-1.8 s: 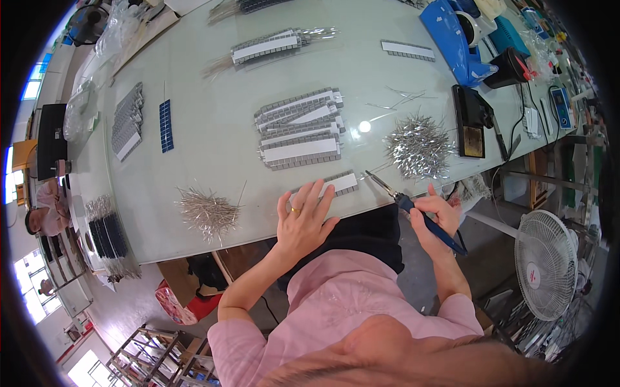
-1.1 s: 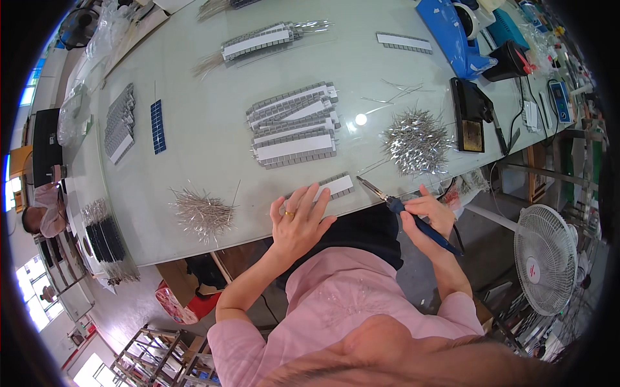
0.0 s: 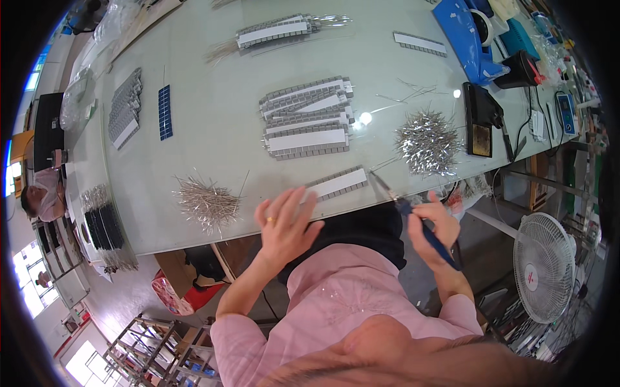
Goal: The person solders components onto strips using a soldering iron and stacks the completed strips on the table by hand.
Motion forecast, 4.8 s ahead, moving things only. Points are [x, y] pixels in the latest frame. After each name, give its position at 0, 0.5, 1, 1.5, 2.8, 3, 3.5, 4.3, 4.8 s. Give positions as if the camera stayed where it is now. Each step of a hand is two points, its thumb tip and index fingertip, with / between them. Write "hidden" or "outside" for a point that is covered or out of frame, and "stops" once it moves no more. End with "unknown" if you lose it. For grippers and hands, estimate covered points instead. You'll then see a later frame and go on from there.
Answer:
blue soldering iron: [412, 214] [392, 210] [356, 224] [346, 225] [427, 157] [423, 155] [417, 157] [420, 172] [412, 205]
white and gray solar cell strip: [335, 185] [335, 185] [335, 185] [335, 185] [327, 175] [275, 39] [274, 32] stops
white and gray solar cell strip: [306, 140] [306, 140] [306, 140] [306, 140] [306, 140] [306, 140] [306, 140] [316, 173] [317, 179]
left hand: [316, 218]/[311, 194] [289, 227]/[277, 205] [296, 224]/[287, 203] [298, 224]/[289, 203] [310, 188]/[323, 174] [267, 55]/[272, 39] [277, 86]/[287, 62] [311, 181]/[319, 164] [327, 212]/[330, 184]
right hand: [412, 216]/[418, 214] [393, 216]/[400, 207] [356, 227]/[360, 222] [347, 229]/[349, 224] [427, 158]/[431, 153] [426, 157]/[427, 153] [419, 159]/[422, 154] [422, 173]/[425, 170] [411, 205]/[416, 203]

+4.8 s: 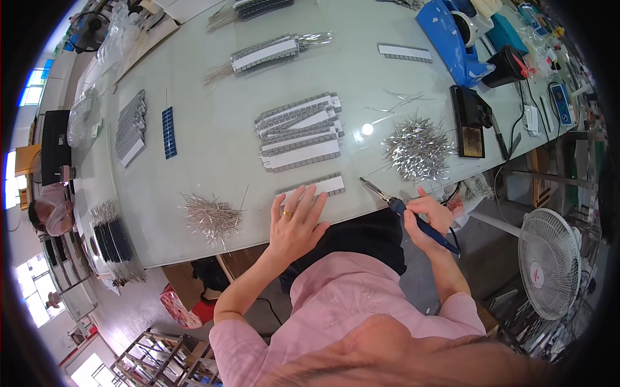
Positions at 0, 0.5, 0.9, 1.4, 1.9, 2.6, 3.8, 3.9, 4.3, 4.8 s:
blue soldering iron: [405, 211] [406, 206] [408, 209] [399, 214] [410, 206] [347, 220] [330, 220] [330, 220] [328, 219] [376, 185]
left hand: [324, 223]/[324, 196] [332, 222]/[333, 194] [334, 221]/[335, 194] [335, 221]/[336, 194] [278, 213]/[247, 192] [291, 226]/[280, 201] outside [220, 379]/outside [220, 385]/outside [347, 237]/[331, 203]
right hand: [405, 211]/[409, 209] [409, 202]/[413, 204] [409, 208]/[413, 207] [398, 215]/[404, 213] [415, 204]/[416, 204] [349, 222]/[350, 217] [332, 221]/[331, 218] [332, 222]/[332, 218] [331, 220]/[330, 218] [377, 188]/[380, 182]

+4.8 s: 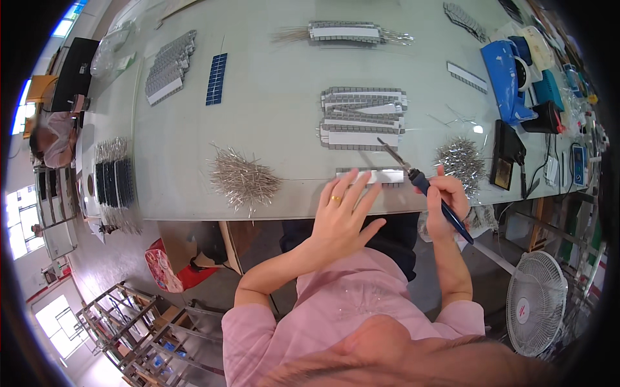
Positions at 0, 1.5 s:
blue soldering iron: [425, 187] [451, 176]
white and gray solar cell strip: [370, 176] [343, 28]
left hand: [383, 231]/[380, 193] [339, 48]/[348, 27]
right hand: [425, 190]/[429, 185] [452, 177]/[456, 174]

